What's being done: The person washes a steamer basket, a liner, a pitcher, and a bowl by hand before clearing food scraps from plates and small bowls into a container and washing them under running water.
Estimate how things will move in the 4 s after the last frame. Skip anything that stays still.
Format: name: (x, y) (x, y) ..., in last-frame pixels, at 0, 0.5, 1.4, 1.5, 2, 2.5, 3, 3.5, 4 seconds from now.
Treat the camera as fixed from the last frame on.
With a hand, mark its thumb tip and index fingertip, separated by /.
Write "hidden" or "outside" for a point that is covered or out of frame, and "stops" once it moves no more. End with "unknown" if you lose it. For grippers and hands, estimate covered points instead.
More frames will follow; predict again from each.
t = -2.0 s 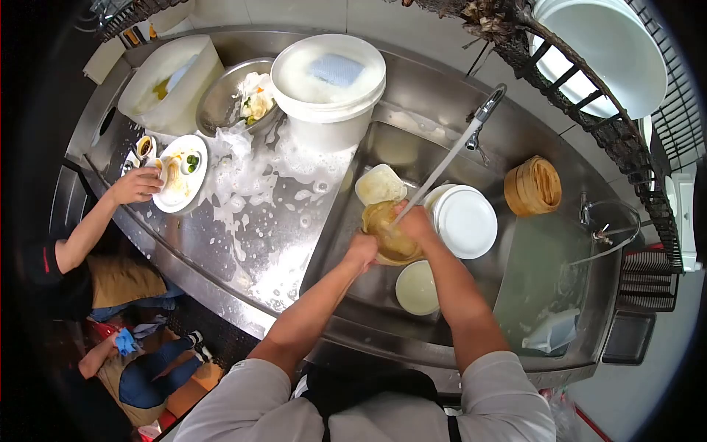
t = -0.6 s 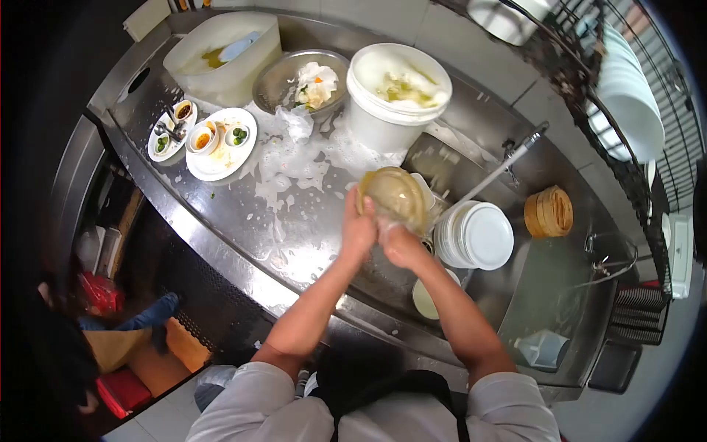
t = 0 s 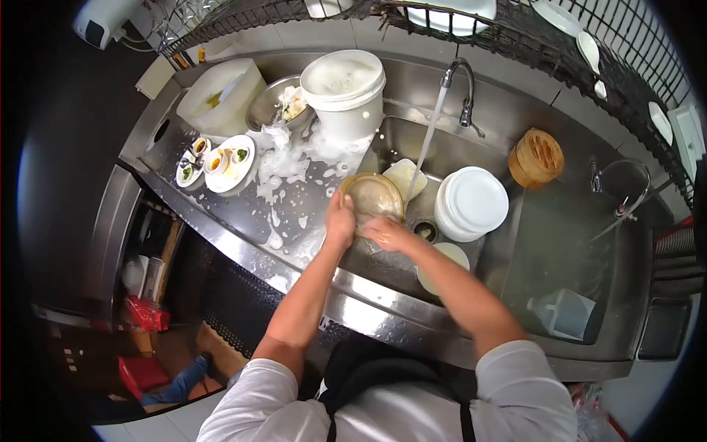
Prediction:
tan clay pot: (372, 202) (376, 213) (361, 182) (367, 174) (367, 180) (364, 176) (351, 181) (358, 172) (381, 168)
blue sponge: (372, 230) (393, 190) (401, 164) (397, 189) (390, 162) (361, 195) (383, 171) (401, 180) (427, 159)
left hand: (349, 197)/(348, 185) (353, 211)/(354, 188) (340, 183)/(344, 166) (335, 181)/(334, 162) (348, 179)/(348, 170) (335, 174)/(333, 164) (328, 172)/(325, 163) (345, 193)/(330, 169) (362, 189)/(352, 163)
right hand: (366, 228)/(365, 230) (389, 200)/(391, 201) (381, 178)/(379, 179) (379, 199)/(376, 197) (359, 186)/(367, 176) (347, 203)/(346, 186) (367, 181)/(379, 169) (385, 192)/(413, 183) (416, 172)/(434, 159)

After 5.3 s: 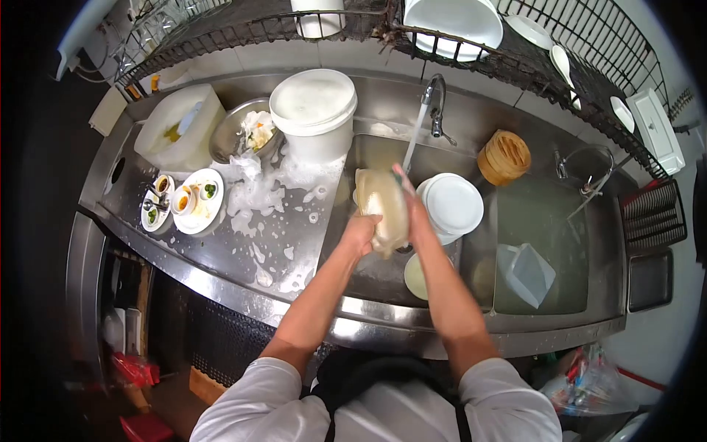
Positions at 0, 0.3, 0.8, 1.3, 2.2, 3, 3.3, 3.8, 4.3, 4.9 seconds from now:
tan clay pot: (382, 210) (379, 227) (326, 236) (341, 236) (541, 245) (591, 229) (619, 210) (577, 222) (560, 213) (567, 214)
blue sponge: (399, 179) (382, 174) (316, 105) stops
left hand: (381, 210)/(385, 203) (380, 214)/(387, 209) (316, 223)/(332, 221) (331, 250)/(330, 235) (531, 248)/(542, 227) (584, 222)/(583, 217) (610, 232)/(610, 219) (566, 232)/(566, 221) (555, 236)/(554, 227) (564, 237)/(564, 231)
right hand: (402, 183)/(392, 173) (388, 183)/(380, 176) (345, 98)/(350, 101) (410, 152)/(418, 142) (556, 242)/(551, 234) (612, 240)/(618, 229) (625, 221)/(622, 219) (583, 240)/(576, 235) (567, 241)/(559, 241) (571, 250)/(572, 239)

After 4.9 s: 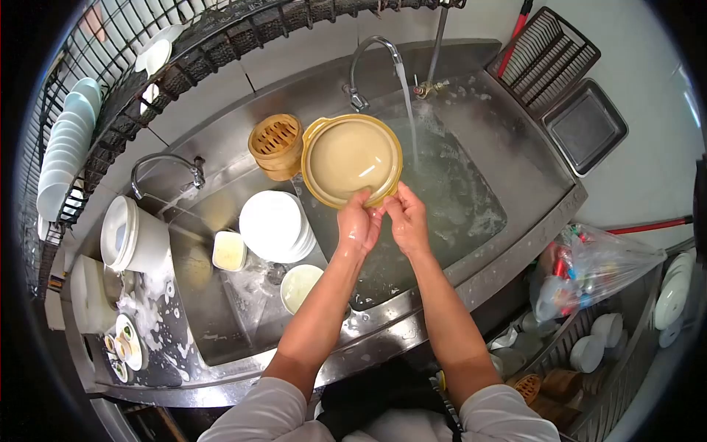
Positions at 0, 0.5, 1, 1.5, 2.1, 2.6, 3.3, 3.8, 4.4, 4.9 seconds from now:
tan clay pot: (351, 161) (376, 174) (395, 203) (504, 150) (590, 325) (581, 407) (576, 399) hidden hidden hidden
left hand: (366, 190)/(370, 179) (377, 203)/(369, 191) (386, 228)/(393, 229) (510, 178)/(507, 172) (437, 210)/(433, 191) (451, 195)/(442, 178) (459, 214)/(466, 190) (354, 304)/(340, 286) (189, 381)/(178, 375) (177, 397)/(177, 396)
right hand: (389, 198)/(383, 183) (395, 180)/(393, 182) (414, 218)/(414, 221) (546, 202)/(566, 175) (582, 335)/(582, 332) (575, 403)/(572, 409) (567, 396)/(574, 394) (565, 264)/(579, 253) (399, 253)/(404, 226) (185, 313)/(188, 309)

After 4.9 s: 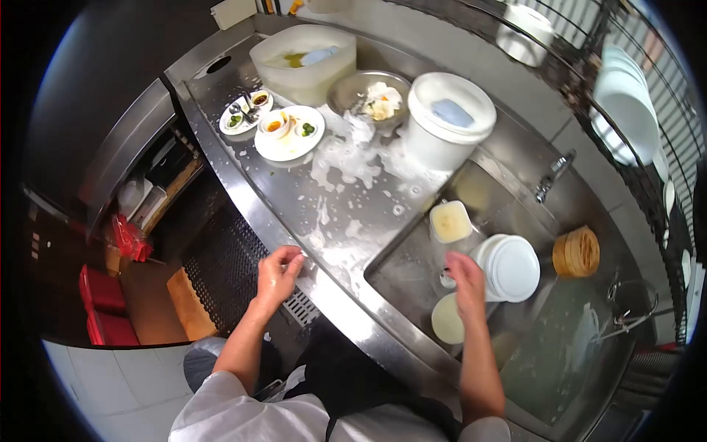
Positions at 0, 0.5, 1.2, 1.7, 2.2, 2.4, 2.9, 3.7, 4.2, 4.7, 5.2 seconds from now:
crumpled white napkin: (359, 127) (345, 116) (341, 116) (334, 76) (354, 84) stops
bunch of metal cutlery: (244, 110) (244, 110) (244, 110) (246, 110) (262, 120) (260, 115) (309, 46) hidden hidden hidden hidden
small dish with dark sauce: (260, 99) (260, 99) (260, 99) (260, 99) (260, 99) (260, 99) (260, 99) (261, 102) (265, 99) (222, 94) (235, 83)
small dish with orange sauce: (273, 125) (273, 125) (273, 125) (273, 125) (273, 125) (273, 125) (272, 126) (270, 129) (276, 109) (226, 106) (238, 98)
small dish with limes: (235, 122) (235, 122) (235, 122) (235, 122) (235, 122) (235, 122) (235, 122) (235, 122) (235, 122) (235, 121) (271, 107)
left hand: (301, 257)/(298, 254) (272, 206)/(274, 202) (223, 134)/(222, 128) (224, 105)/(229, 97) (240, 106)/(243, 106) (235, 101)/(240, 102) (279, 54)/(285, 52) (257, 101)/(260, 100) (265, 92)/(270, 92) (222, 89)/(228, 89) (239, 82)/(245, 79)
right hand: (457, 261)/(451, 254) (357, 116)/(350, 116) (353, 117)/(348, 120) (339, 61)/(338, 67) (343, 66)/(357, 61) (331, 70)/(339, 63) (266, 123)/(275, 114) (269, 122)/(277, 115) (273, 101)/(281, 99) (228, 113)/(241, 105) (254, 100)/(273, 95)

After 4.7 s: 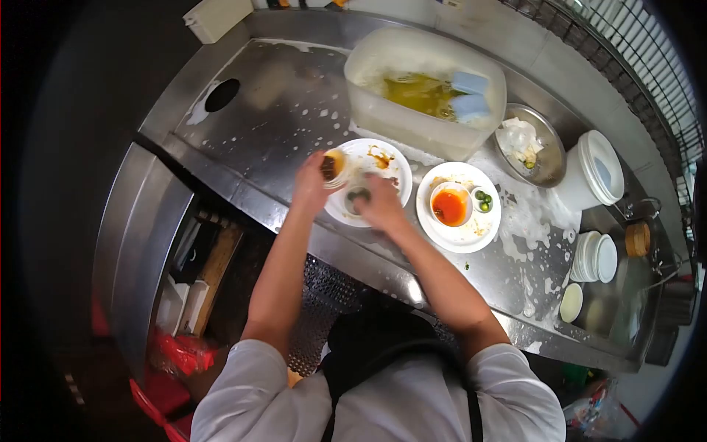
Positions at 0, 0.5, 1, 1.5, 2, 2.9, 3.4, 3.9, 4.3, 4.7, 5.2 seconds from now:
small dish with dark sauce: (331, 167) (394, 158) (540, 118) (532, 144) (506, 146) hidden hidden hidden hidden hidden hidden
small dish with orange sauce: (335, 181) (392, 178) (468, 162) (527, 151) (498, 154) hidden hidden hidden hidden hidden hidden
small dish with limes: (358, 200) (454, 187) (549, 152) (529, 132) (499, 131) hidden hidden hidden hidden hidden hidden
small dish with limes: (483, 201) (483, 201) (483, 201) (483, 201) (537, 151) (412, 212) (303, 174) (313, 178) (315, 197) (408, 221) (416, 228)
white bowl with red sauce: (450, 206) (450, 206) (450, 206) (450, 206) (450, 206) (450, 208) (514, 201) (567, 220) stops
dirty white plate: (369, 180) (369, 180) (369, 180) (369, 180) (369, 180) (369, 180) (369, 180) (369, 180) (376, 188) (457, 205) (461, 206)
left hand: (319, 154)/(326, 150) (393, 153)/(395, 142) (538, 132)/(539, 128) (537, 123)/(535, 127) (507, 120)/(506, 126) (410, 198)/(422, 200) (304, 162)/(313, 165) (312, 166)/(323, 172) (313, 184)/(328, 190) (412, 210)/(423, 218) (423, 217)/(428, 219)
right hand: (356, 197)/(367, 177) (445, 188)/(462, 172) (552, 158)/(562, 145) (512, 184)/(519, 163) (540, 138)/(530, 149) (456, 182)/(467, 169) (527, 214)/(522, 219) (431, 240)/(430, 239) (397, 218)/(403, 210) (488, 231)/(494, 225) (483, 213)/(480, 199)

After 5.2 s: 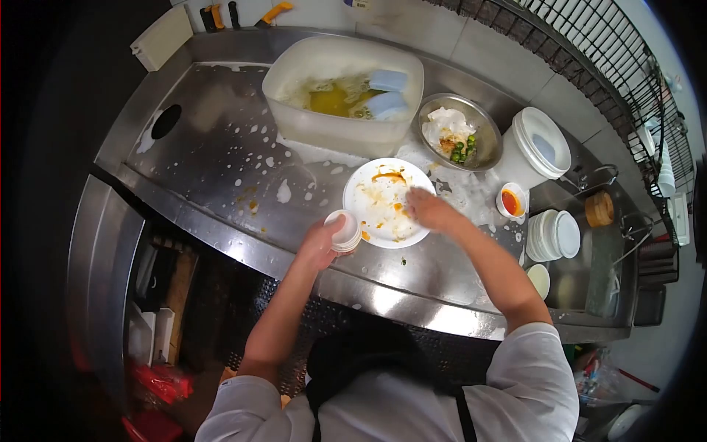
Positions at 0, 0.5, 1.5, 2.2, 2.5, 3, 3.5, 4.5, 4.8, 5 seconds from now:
small dish with limes: (341, 229) (328, 245) (552, 243) (538, 244) (539, 239) (539, 244) (547, 241) stops
left hand: (343, 216)/(352, 218) (324, 228)/(338, 230) (553, 235)/(552, 239) (541, 232)/(539, 239) (539, 227)/(529, 231) (543, 232)/(543, 239) (544, 231)/(547, 238) (549, 228)/(547, 234) (545, 228)/(545, 236) (550, 225)/(550, 232)
right hand: (413, 205)/(409, 192) (447, 162)/(445, 163) (570, 197)/(563, 201) (546, 236)/(536, 233) (546, 230)/(538, 230) (543, 236)/(539, 233) (554, 238)/(549, 230) (548, 234)/(547, 228) (555, 240)/(550, 229) (553, 241)/(551, 228)

